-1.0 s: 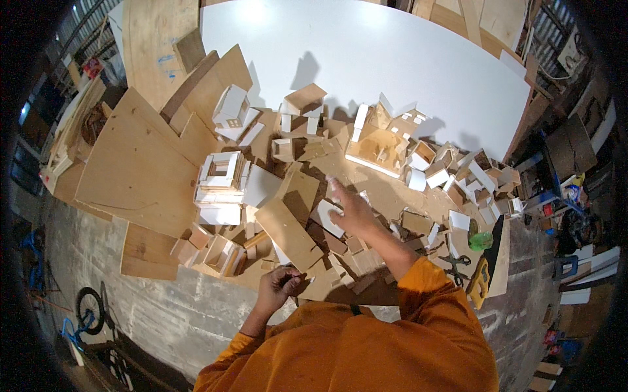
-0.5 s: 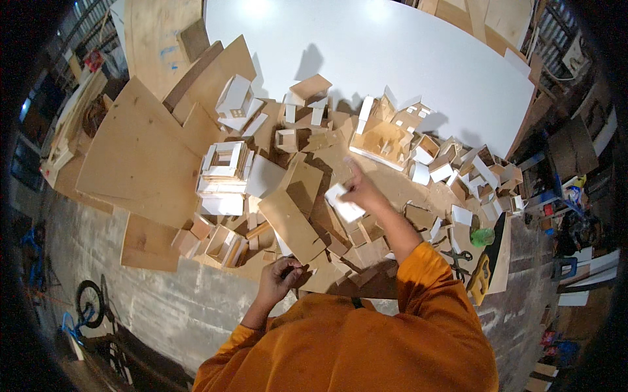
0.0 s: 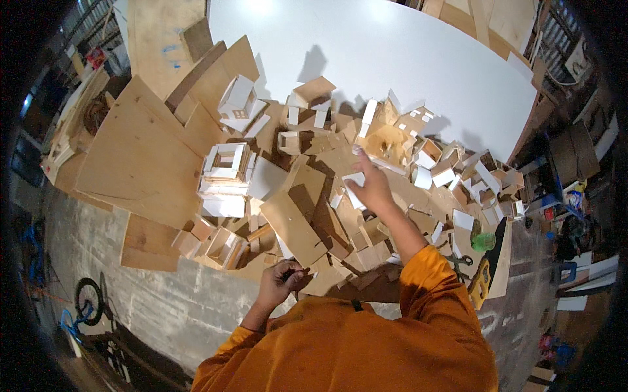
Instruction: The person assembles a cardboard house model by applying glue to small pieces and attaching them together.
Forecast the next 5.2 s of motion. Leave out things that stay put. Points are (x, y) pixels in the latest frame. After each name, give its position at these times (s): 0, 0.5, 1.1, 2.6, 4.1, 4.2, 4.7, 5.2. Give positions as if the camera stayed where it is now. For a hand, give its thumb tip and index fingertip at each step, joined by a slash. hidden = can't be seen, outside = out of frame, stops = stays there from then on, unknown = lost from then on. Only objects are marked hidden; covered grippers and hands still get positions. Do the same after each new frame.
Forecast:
small open cardboard box: (289, 142) (289, 142) (303, 147) (269, 144) stops
left hand: (300, 273)/(299, 271) (302, 275)/(302, 272) (305, 275)/(304, 271) (301, 274)/(301, 272) (300, 272)/(300, 268) (298, 273)/(298, 268) (284, 274)/(287, 272) (355, 317)/(358, 315)
right hand: (347, 182)/(360, 145) (311, 164)/(318, 138) (317, 156)/(308, 127) (340, 172)/(336, 140) (368, 247)/(363, 221) (341, 289)/(333, 267) (405, 347)/(394, 322) (413, 348)/(413, 347)

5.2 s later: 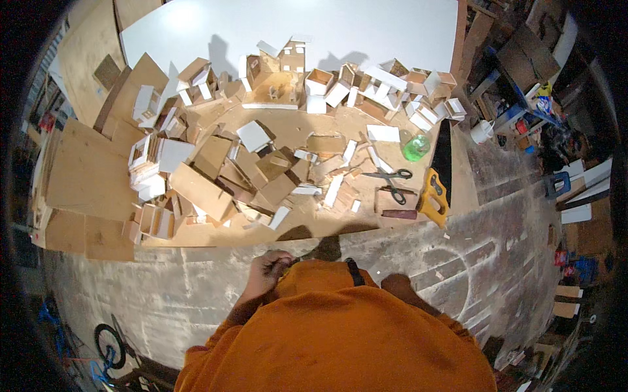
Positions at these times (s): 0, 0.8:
left hand: (287, 261)/(291, 258) (344, 251)/(344, 246)
right hand: (385, 291)/(387, 289) (415, 271)/(416, 269)

